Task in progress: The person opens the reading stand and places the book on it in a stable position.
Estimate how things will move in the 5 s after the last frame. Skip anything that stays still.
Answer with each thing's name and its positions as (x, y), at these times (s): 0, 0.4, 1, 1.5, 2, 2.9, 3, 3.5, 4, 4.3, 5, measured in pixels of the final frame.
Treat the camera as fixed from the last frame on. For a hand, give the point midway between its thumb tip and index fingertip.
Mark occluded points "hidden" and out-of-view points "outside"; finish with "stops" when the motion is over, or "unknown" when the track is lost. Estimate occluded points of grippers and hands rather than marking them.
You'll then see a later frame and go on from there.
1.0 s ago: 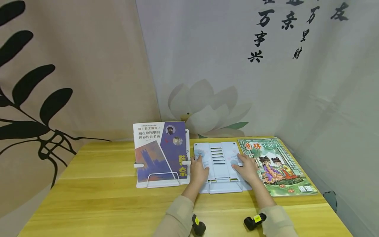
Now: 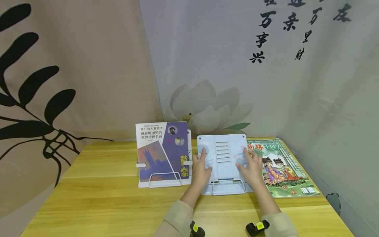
light blue folding reading stand: (224, 163) (226, 163) (229, 163) (228, 164) (233, 168) (237, 170) (237, 169) (237, 169) (237, 168) (237, 168) (229, 171)
left hand: (204, 157) (202, 154) (201, 156) (208, 165) (220, 171) (218, 178) (218, 178) (217, 182) (216, 182) stops
right hand: (237, 156) (239, 154) (238, 147) (231, 143) (229, 139) (231, 144) (232, 143) (234, 142) (235, 142) (233, 143) (216, 146)

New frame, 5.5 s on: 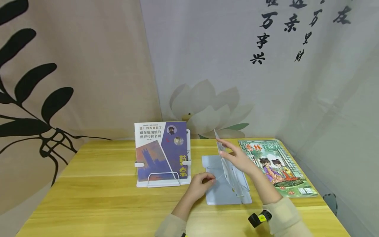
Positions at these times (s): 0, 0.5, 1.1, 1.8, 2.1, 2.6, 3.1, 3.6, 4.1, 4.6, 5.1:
light blue folding reading stand: (228, 170) (228, 170) (229, 172) (228, 177) (230, 179) (227, 177) (223, 170) (222, 162) (221, 158) stops
left hand: (212, 179) (217, 173) (222, 177) (205, 170) (205, 167) (204, 160) (203, 149) (202, 142) (201, 137) (202, 146) (212, 167)
right hand: (215, 145) (213, 137) (212, 138) (228, 145) (234, 148) (238, 152) (237, 148) (235, 141) (233, 137) (236, 145) (247, 165)

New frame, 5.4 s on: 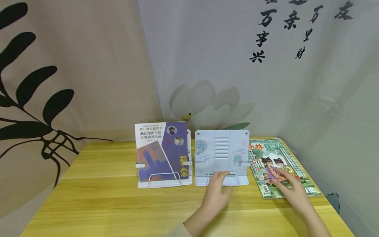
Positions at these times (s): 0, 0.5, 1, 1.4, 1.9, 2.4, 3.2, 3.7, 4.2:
green illustrated magazine: (279, 167) (279, 167) (278, 167) (278, 167) (277, 167) (278, 171) (283, 174) (286, 173) (284, 166)
left hand: (228, 179) (248, 190) (255, 186) (256, 184) (259, 182) (258, 181) (258, 184) (257, 179) (250, 160)
right hand: (270, 172) (297, 175) (296, 173) (294, 171) (292, 172) (292, 176) (293, 171) (308, 166) (310, 158)

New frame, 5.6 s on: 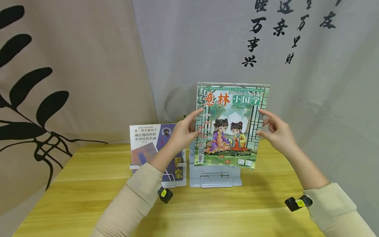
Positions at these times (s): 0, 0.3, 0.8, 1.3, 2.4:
green illustrated magazine: (229, 126) (221, 123) (219, 125) (217, 131) (216, 145)
left hand: (199, 120) (192, 118) (192, 121) (191, 126) (192, 139)
right hand: (254, 121) (245, 117) (240, 118) (238, 123) (235, 137)

